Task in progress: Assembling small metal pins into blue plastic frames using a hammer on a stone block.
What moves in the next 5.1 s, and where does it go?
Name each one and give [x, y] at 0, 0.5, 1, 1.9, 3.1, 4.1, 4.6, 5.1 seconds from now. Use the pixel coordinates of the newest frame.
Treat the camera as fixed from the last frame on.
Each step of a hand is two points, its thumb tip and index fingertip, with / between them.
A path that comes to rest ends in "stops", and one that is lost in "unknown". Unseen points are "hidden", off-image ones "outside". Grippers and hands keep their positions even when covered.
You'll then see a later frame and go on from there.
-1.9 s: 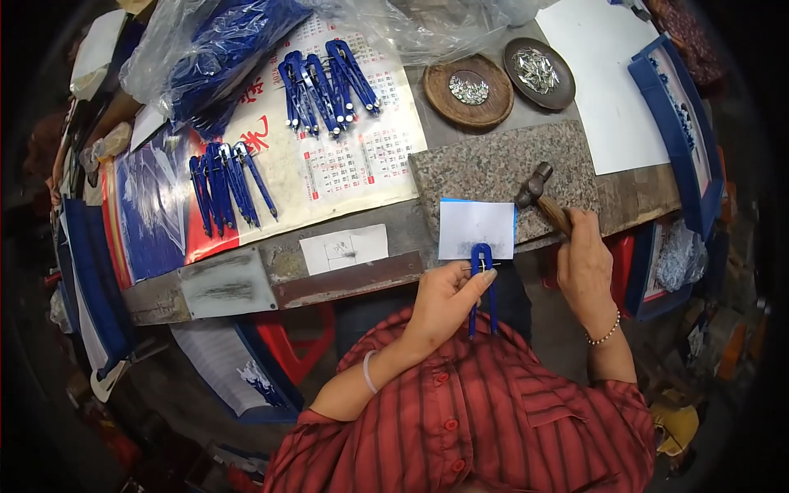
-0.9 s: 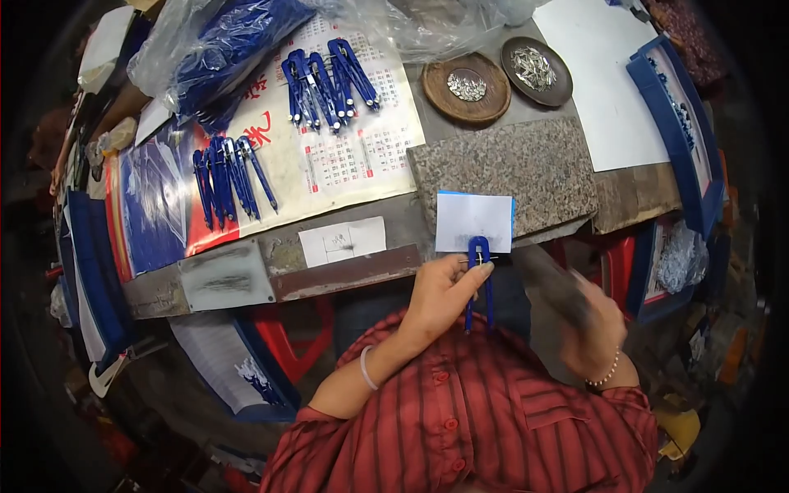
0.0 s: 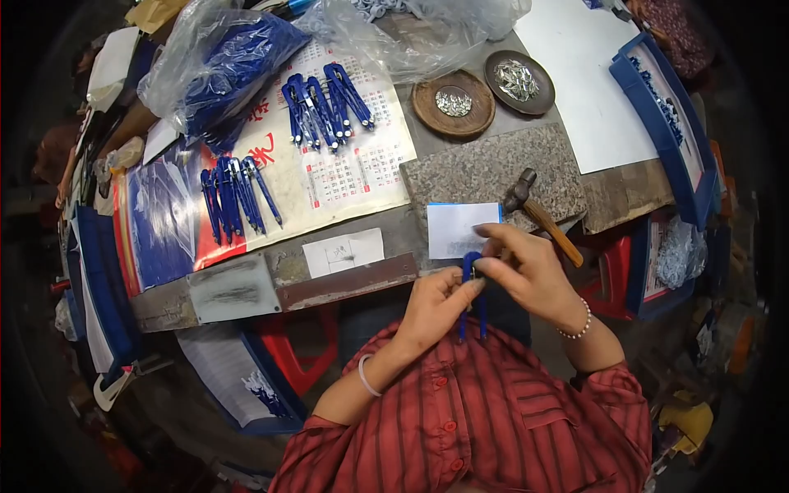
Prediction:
blue plastic U-shaped frame: [473, 290] [453, 292] [399, 264] [326, 239] hidden hidden hidden hidden
blue plastic U-shaped frame: hidden hidden hidden hidden [305, 98] [442, 256] [463, 279] [464, 281]
left hand: [481, 281]/[469, 296] [459, 284]/[459, 291] [398, 289]/[401, 265] [320, 261]/[322, 250] [309, 94]/[292, 105] [437, 264]/[434, 238] [460, 293]/[461, 279] [460, 297]/[461, 284]
right hand: [491, 263]/[488, 233] [463, 261]/[454, 241] [414, 301]/[410, 295] [365, 300]/[359, 282] outside [440, 290]/[437, 277] [465, 304]/[463, 297] [469, 305]/[469, 301]

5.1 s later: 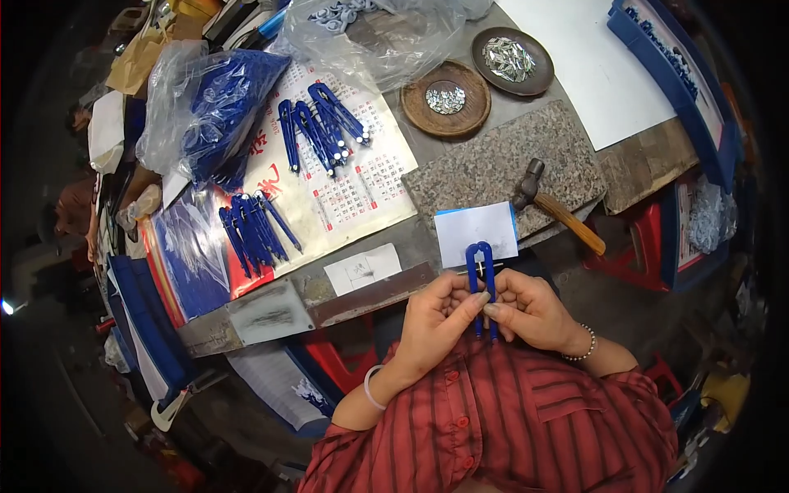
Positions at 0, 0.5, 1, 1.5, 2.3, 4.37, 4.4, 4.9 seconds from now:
small metal pin: hidden hidden hidden hidden hidden [454, 80] [458, 84] [510, 185]
left hand: [479, 300]/[480, 285] [487, 300]/[489, 286] [488, 289]/[491, 277] [492, 282]/[492, 273] [497, 276]/[497, 285] [502, 271]/[496, 287] [502, 271]/[496, 287] [500, 273]/[499, 281]
right hand: [488, 307]/[488, 303] [494, 308]/[493, 301] [498, 301]/[498, 299] [500, 299]/[504, 297] [504, 305]/[511, 304] [457, 76]/[455, 76] [463, 80]/[461, 82] [517, 181]/[517, 195]

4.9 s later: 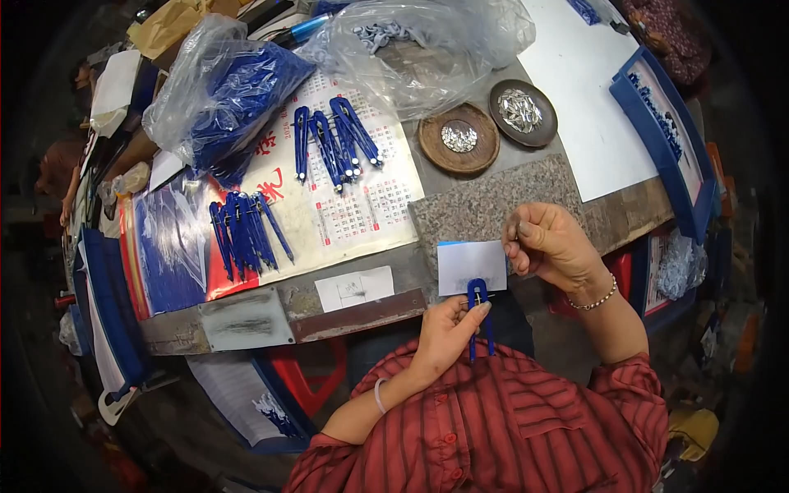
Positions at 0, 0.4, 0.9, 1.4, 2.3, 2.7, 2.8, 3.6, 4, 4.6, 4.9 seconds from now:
blue plastic U-shaped frame: [480, 314] [480, 315] [482, 318] [482, 319] [482, 316] [479, 316] [478, 321] [459, 320] [471, 321] stops
small metal pin: [513, 224] [498, 265] hidden hidden hidden [491, 276] [489, 278] [495, 282] [498, 284] [512, 297] [509, 296]
left hand: [485, 305]/[482, 313] [485, 305]/[480, 315] [484, 309]/[481, 319] [486, 310]/[482, 320] [487, 306]/[483, 316] [486, 308]/[480, 320] [482, 313]/[478, 323] [464, 310]/[463, 317] [477, 314]/[470, 327] [480, 314]/[479, 319] [482, 310]/[475, 324]
right hand: [520, 221]/[517, 233] [502, 262]/[505, 262] [482, 292]/[483, 280] [482, 291]/[483, 278] [489, 284]/[488, 272] [503, 287]/[498, 276] [500, 289]/[496, 278] [484, 291]/[487, 286] [503, 288]/[506, 279] [516, 298]/[509, 294] [513, 294]/[504, 288]

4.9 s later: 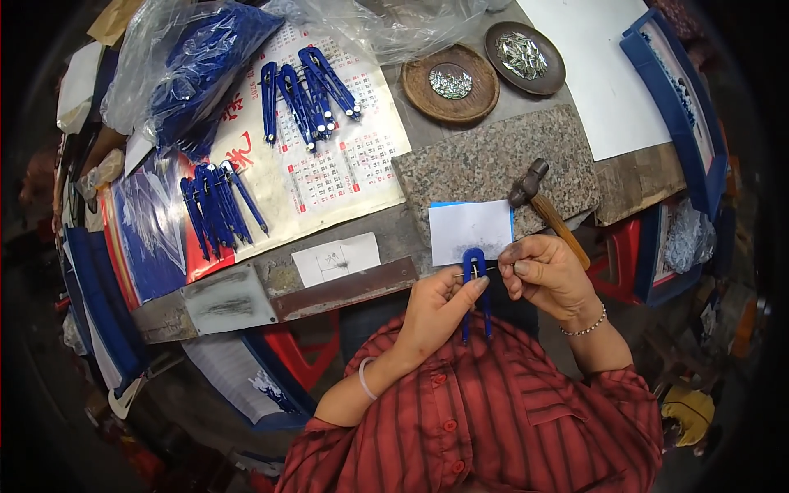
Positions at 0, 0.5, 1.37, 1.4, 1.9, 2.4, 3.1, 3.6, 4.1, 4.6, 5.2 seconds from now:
hammer with wooden handle: [544, 207] [544, 207] [544, 207] [544, 207] [544, 207] [544, 207] [544, 207] [544, 207] [544, 207] [544, 207] [554, 232]
small metal pin: [513, 266] hidden hidden hidden hidden hidden [478, 260] stops
left hand: [482, 280]/[474, 295] [482, 285]/[479, 291] [483, 282]/[484, 279] [484, 282]/[484, 279] [483, 283]/[480, 282] [482, 283]/[481, 289] stops
right hand: [518, 264]/[508, 257] [515, 287]/[516, 288] [492, 323]/[501, 315] [491, 323]/[501, 315] [491, 323]/[500, 315] [489, 324]/[499, 317] [489, 260]/[491, 250] [489, 266]/[484, 248] [488, 259]/[486, 245] [499, 256]/[498, 237] [556, 268]/[560, 230]

